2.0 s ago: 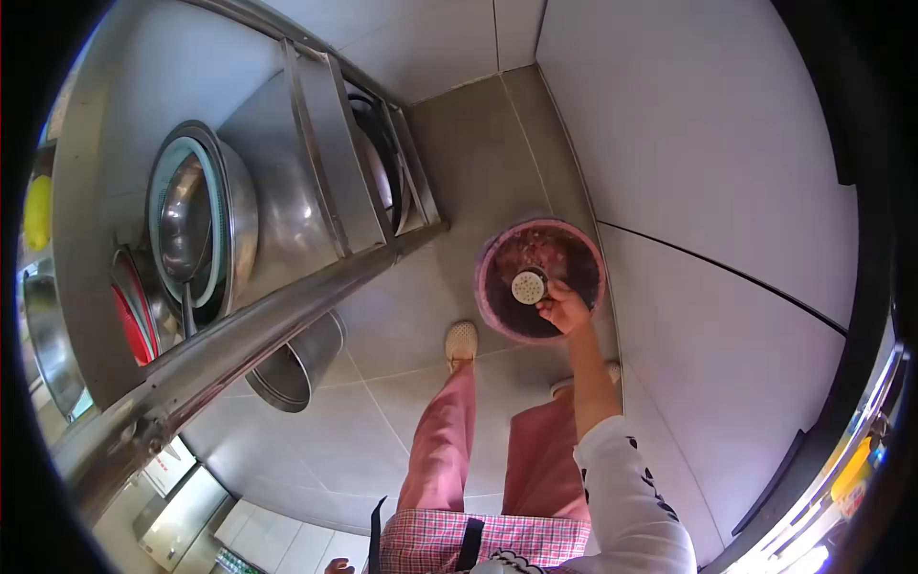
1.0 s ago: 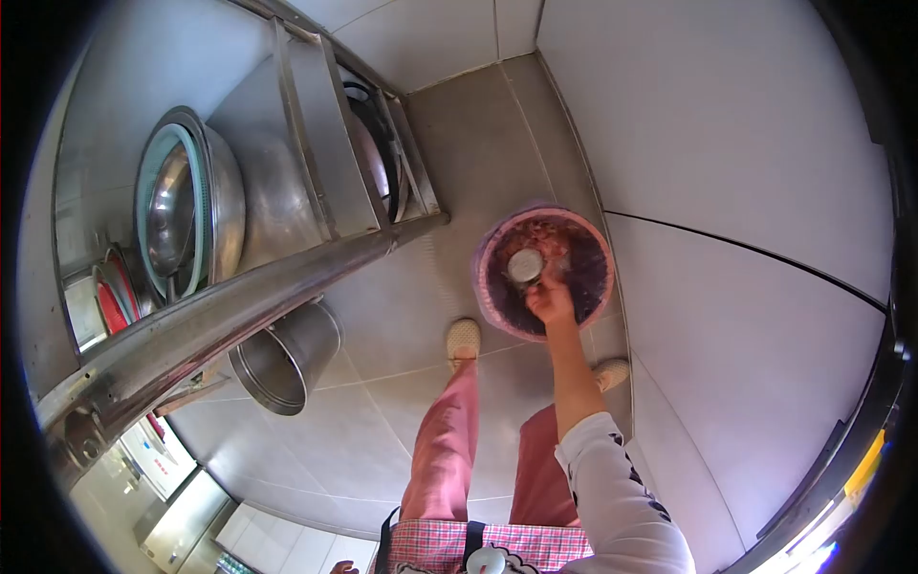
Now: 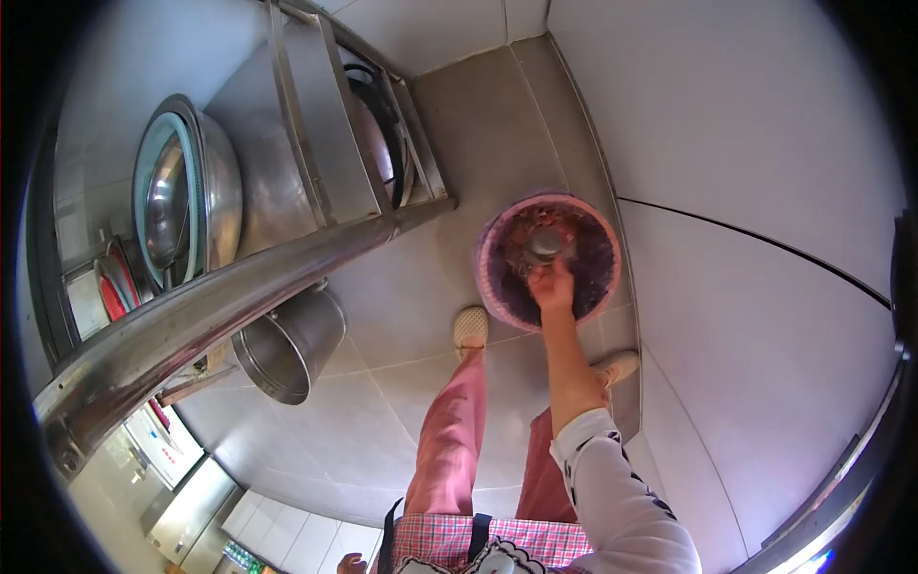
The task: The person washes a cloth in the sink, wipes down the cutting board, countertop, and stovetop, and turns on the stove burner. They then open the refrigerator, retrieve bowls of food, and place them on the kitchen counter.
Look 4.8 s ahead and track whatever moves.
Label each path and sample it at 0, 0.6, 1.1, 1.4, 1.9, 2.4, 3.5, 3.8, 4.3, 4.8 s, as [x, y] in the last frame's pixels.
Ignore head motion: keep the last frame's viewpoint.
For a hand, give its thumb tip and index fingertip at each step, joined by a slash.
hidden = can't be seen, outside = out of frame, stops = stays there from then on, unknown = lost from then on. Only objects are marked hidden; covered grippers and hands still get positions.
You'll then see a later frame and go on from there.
small round metal sink strainer: [544, 244] [527, 265] [608, 416] [757, 570] [781, 521] [805, 503] [813, 502] [816, 496] [818, 500] [795, 476]
left hand: [363, 561]/[361, 554] [361, 557]/[360, 549] [349, 549]/[345, 537] [401, 571]/[398, 554] unknown
right hand: [551, 253]/[542, 252] [547, 269]/[544, 265] [627, 496]/[628, 485] unknown

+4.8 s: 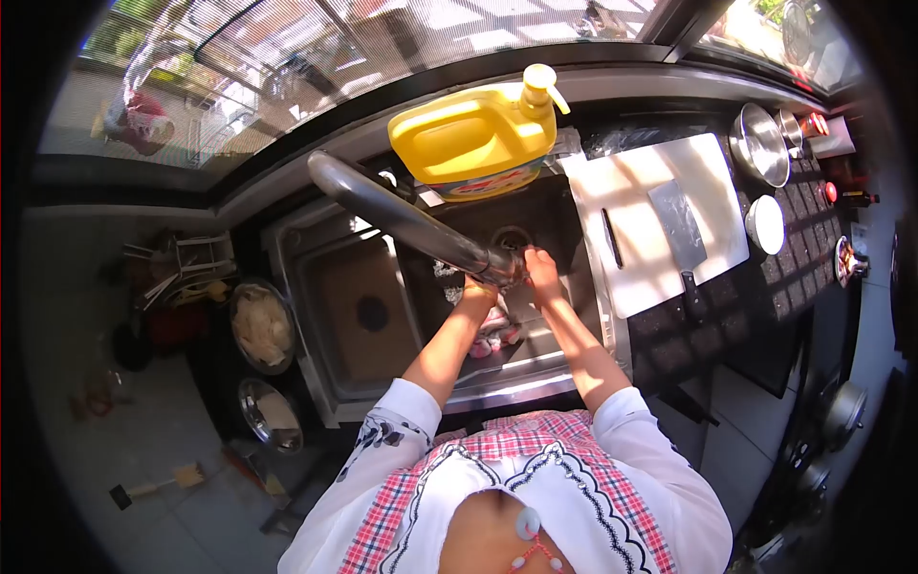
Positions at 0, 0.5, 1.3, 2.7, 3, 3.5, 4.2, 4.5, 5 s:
small round metal sink strainer: [518, 273] [508, 269] [502, 288] [510, 245] stops
pink and white dishcloth: [495, 334] [495, 334] [495, 334] [495, 334] [480, 324] [488, 339] [469, 375] [468, 373] [465, 368]
left hand: [479, 251]/[492, 245] [474, 249]/[492, 243] [481, 250]/[494, 259] [462, 273]/[471, 274] [457, 303]/[454, 295] [477, 343]/[458, 316] [441, 384]/[437, 357] stops
right hand: [523, 249]/[518, 255] [518, 244]/[503, 246] [504, 306]/[495, 295] [512, 269]/[512, 265] [494, 305]/[487, 293] [471, 329]/[463, 319] [425, 306]/[420, 296] [454, 249]/[452, 237] [525, 223]/[519, 211]

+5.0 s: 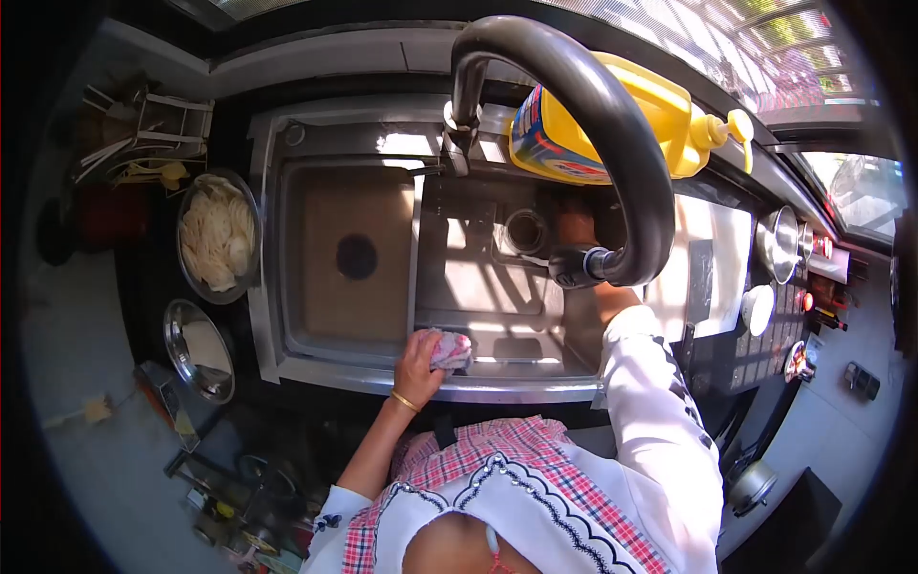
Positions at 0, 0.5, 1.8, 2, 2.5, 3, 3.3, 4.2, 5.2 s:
pink and white dishcloth: [448, 350] [446, 355] [441, 351] [441, 352] [435, 361] [434, 372] [434, 370] [461, 333] [528, 288]
left hand: [437, 365]/[438, 335] [437, 367]/[435, 338] [435, 364]/[433, 335] [436, 366]/[433, 336] [438, 364]/[437, 339] [438, 360]/[434, 347] [438, 365]/[435, 349] [442, 287]/[464, 293] [460, 184]/[437, 169]
right hand: [557, 216]/[555, 202] [561, 355]/[563, 352] [499, 323]/[496, 320] [504, 327]/[501, 323] [502, 323]/[495, 319] [317, 464]/[296, 459] [351, 288]/[351, 281] [468, 324]/[467, 300] [527, 287]/[533, 274]

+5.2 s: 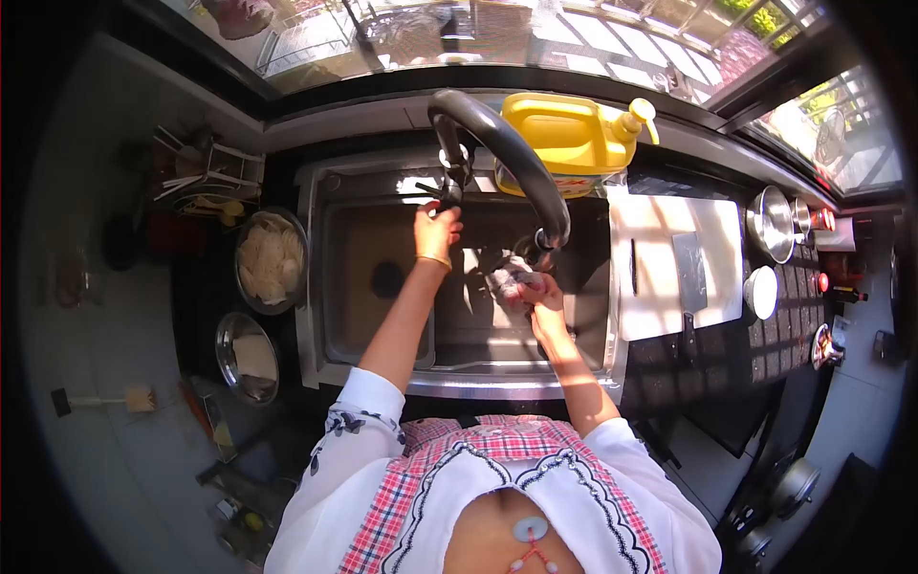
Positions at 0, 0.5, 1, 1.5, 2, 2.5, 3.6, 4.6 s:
pink and white dishcloth: [518, 283] [504, 275] [509, 272] [503, 282] [525, 282] [521, 308] [496, 269] [527, 325]
left hand: [456, 207]/[440, 200] [495, 254]/[492, 259] [507, 249]/[523, 251] [496, 260]/[508, 261] [502, 260]/[509, 269] [512, 267]/[536, 279] [529, 299]/[525, 291] [519, 305]/[539, 314]
right hand: [519, 285]/[525, 276] [516, 271]/[526, 257] [522, 255]/[524, 261] [493, 299]/[490, 292] [551, 244]/[548, 260] [528, 269]/[525, 266] [482, 269]/[493, 243] [523, 276]/[513, 276]

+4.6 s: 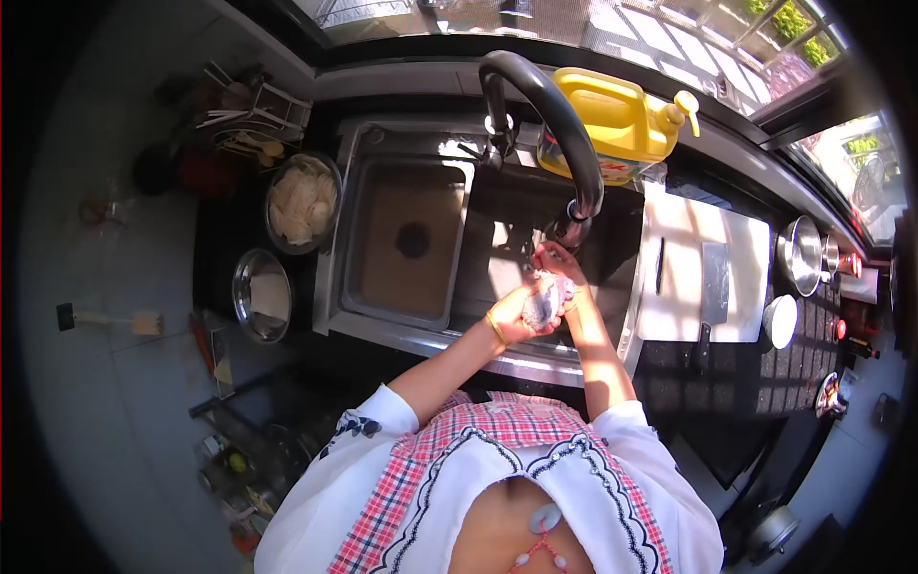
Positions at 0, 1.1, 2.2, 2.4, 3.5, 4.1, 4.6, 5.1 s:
pink and white dishcloth: [546, 300] [373, 268] [361, 268] [353, 281] [375, 287] [362, 255] [373, 263] [389, 285]
steel wool scrubber: hidden hidden [573, 308] [573, 308] [573, 308] [573, 308] [571, 280] [564, 284]
gray rectangular sink basin insert: [406, 240] [415, 242] [409, 258] [395, 263] [423, 277] [413, 244] [412, 236] [406, 238]
left hand: [541, 278]/[560, 292] [383, 281]/[362, 271] [369, 280]/[355, 273] [358, 291]/[351, 282] [374, 308]/[366, 292] [368, 277]/[348, 254] [374, 279]/[357, 260] [392, 302]/[370, 284]
right hand: [550, 250]/[541, 249] [466, 252]/[480, 238] [468, 225]/[470, 218] [427, 212]/[432, 187] [474, 246]/[480, 228] [466, 258]/[471, 256] [551, 278]/[562, 272] [561, 286]/[565, 272]

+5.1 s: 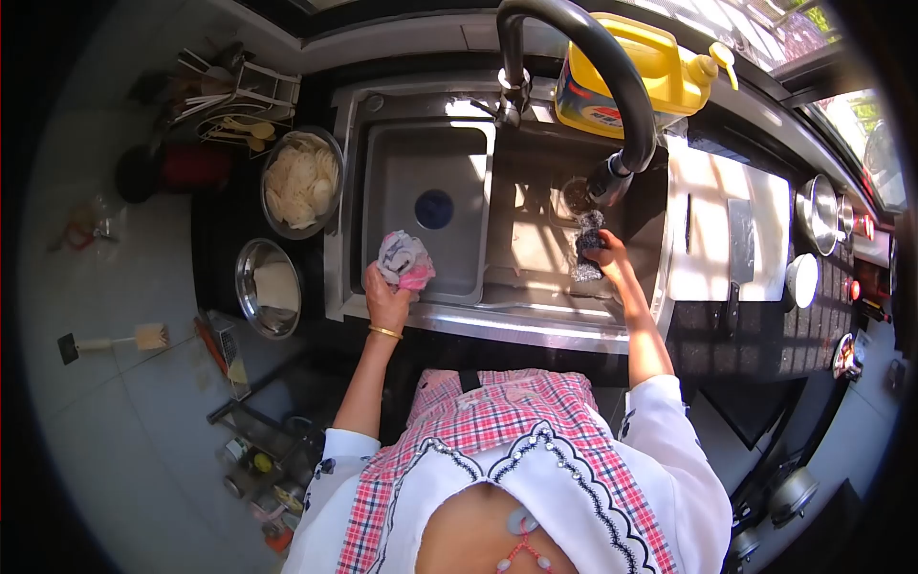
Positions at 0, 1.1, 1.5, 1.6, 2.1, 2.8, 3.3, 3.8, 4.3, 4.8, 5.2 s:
pink and white dishcloth: [406, 261] [407, 279] [405, 278] [405, 278] [414, 286] [413, 290] [538, 297] [701, 285] [687, 267] [753, 290] [754, 288]
steel wool scrubber: [588, 245] [509, 204] [557, 200] [553, 202] [572, 268] [439, 241] [475, 255] hidden hidden hidden hidden
cleaver with black handle: [740, 253] [740, 253] [740, 253] [740, 253] [740, 253] [740, 253] [744, 251] [687, 285] [739, 343] [805, 354] [807, 328]
left hand: [411, 279]/[385, 262] [417, 289]/[390, 281] [415, 289]/[388, 280] [416, 291]/[389, 280] [423, 302]/[398, 288] [423, 297]/[399, 274] [540, 298]/[533, 272] [693, 314]/[683, 286] [700, 257]/[691, 242] [769, 283]/[754, 249] [768, 282]/[753, 252]
right hand: [588, 248]/[590, 233] [510, 206]/[509, 201] [543, 190]/[549, 183] [545, 211]/[548, 196] [571, 273]/[577, 255] [449, 267]/[463, 231] [732, 311]/[744, 301] [681, 353]/[680, 348] [723, 414]/[723, 403] [784, 368]/[795, 368] [789, 343]/[798, 343]

